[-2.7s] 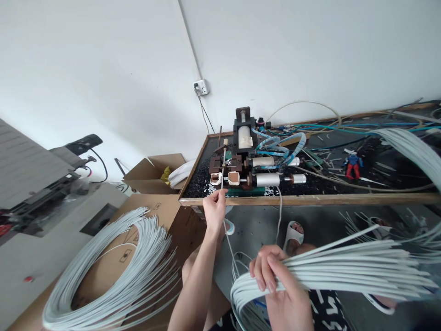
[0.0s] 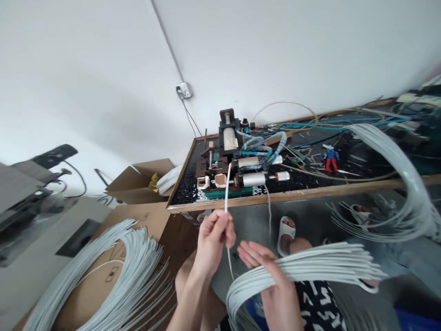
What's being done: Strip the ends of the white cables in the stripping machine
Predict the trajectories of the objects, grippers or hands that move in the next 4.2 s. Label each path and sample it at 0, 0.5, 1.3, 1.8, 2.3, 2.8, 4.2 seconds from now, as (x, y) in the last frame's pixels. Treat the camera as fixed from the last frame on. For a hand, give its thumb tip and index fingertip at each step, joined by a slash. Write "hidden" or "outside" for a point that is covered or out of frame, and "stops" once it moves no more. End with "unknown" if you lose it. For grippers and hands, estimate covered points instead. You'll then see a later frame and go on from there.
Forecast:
bundle of white cables: (283, 270) (279, 274) (279, 277) (278, 278) (277, 276) (276, 264) (277, 272)
single white cable: (226, 210) (208, 206) (209, 201) (209, 201) (206, 207) hidden hidden
left hand: (226, 214)/(230, 222) (208, 208)/(213, 210) (212, 200)/(215, 204) (212, 200)/(215, 205) (208, 211)/(212, 214) (253, 233)/(258, 232) (213, 199)/(215, 205)
right hand: (262, 253)/(253, 248) (260, 264)/(253, 272) (258, 267)/(253, 278) (258, 268)/(253, 278) (255, 266)/(253, 278) (251, 266)/(249, 271) (257, 260)/(251, 269)

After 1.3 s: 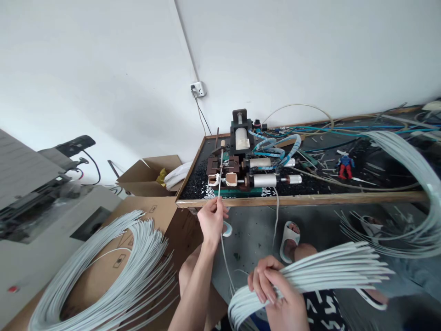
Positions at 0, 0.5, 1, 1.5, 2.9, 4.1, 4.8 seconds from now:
bundle of white cables: (289, 279) (288, 280) (287, 278) (286, 266) (288, 273) (288, 279) (287, 275)
left hand: (222, 197)/(224, 201) (222, 197)/(224, 202) (218, 208)/(221, 211) (262, 233)/(267, 233) (224, 196)/(224, 203) (222, 195)/(222, 203) (221, 194)/(220, 202)
right hand: (267, 267)/(262, 277) (267, 268)/(262, 277) (265, 266)/(262, 277) (260, 265)/(259, 269) stops

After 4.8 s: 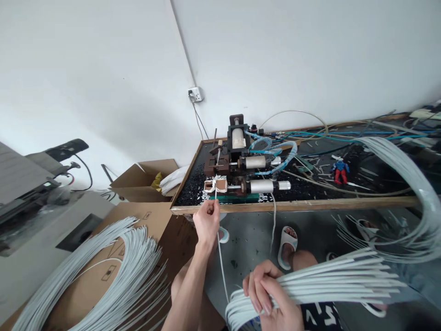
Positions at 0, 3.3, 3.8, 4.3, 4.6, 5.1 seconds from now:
bundle of white cables: (286, 290) hidden (307, 266) (286, 261) (290, 263) (287, 272)
single white cable: hidden hidden hidden (238, 285) (200, 238) (215, 205)

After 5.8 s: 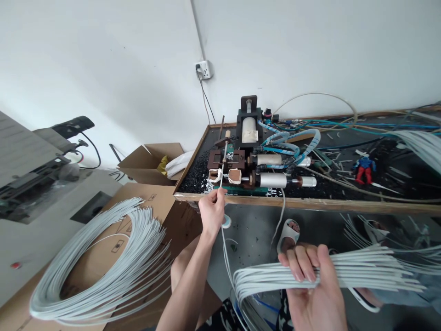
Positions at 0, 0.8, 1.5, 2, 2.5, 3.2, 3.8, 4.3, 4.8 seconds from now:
bundle of white cables: (296, 274) (302, 283) (305, 280) (276, 261) (279, 263) (282, 263) (287, 272) (295, 276) (294, 276)
single white cable: hidden hidden hidden hidden hidden hidden (220, 199) (221, 188) (221, 186)
left hand: (223, 188)/(227, 193) (224, 185)/(229, 192) (256, 250)/(262, 247) (249, 259)/(250, 257) (241, 253)/(250, 242) (272, 243)/(269, 255) (224, 201)/(224, 210) (222, 188)/(224, 195) (223, 187)/(223, 197)
right hand: (320, 242)/(314, 269) (324, 251)/(324, 281) (307, 253)/(288, 277) (272, 245)/(256, 247) (274, 254)/(256, 255) (267, 250)/(257, 236) (287, 249)/(270, 247) (291, 253)/(275, 246) (293, 252)/(277, 246)

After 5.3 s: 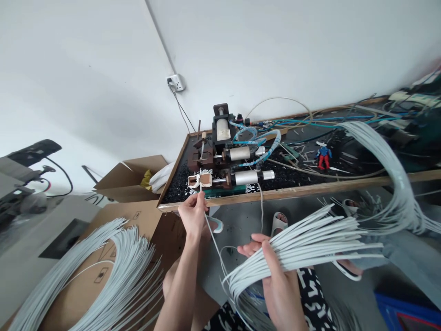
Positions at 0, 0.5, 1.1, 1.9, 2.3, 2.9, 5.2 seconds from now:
bundle of white cables: (270, 257) (261, 264) (261, 261) (263, 260) (257, 257) (266, 261) hidden
single white cable: (201, 193) (218, 219) hidden hidden hidden hidden hidden
left hand: (204, 192)/(206, 201) (218, 221)/(219, 219) (259, 247)/(260, 252) (204, 203)/(205, 208) (204, 196)/(207, 202) (205, 195)/(206, 206) unknown
right hand: (266, 240)/(254, 239) (246, 254)/(231, 257) (242, 252)/(240, 238) (254, 242)/(244, 245) (243, 238)/(237, 239) (254, 244)/(244, 244) unknown

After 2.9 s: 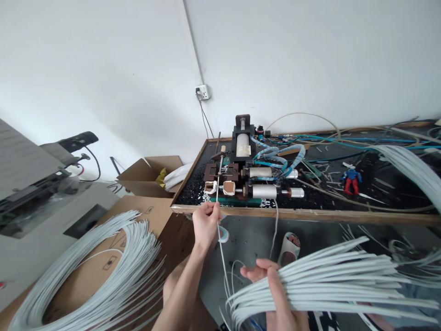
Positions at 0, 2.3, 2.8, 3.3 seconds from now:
bundle of white cables: (283, 290) hidden (153, 302) hidden

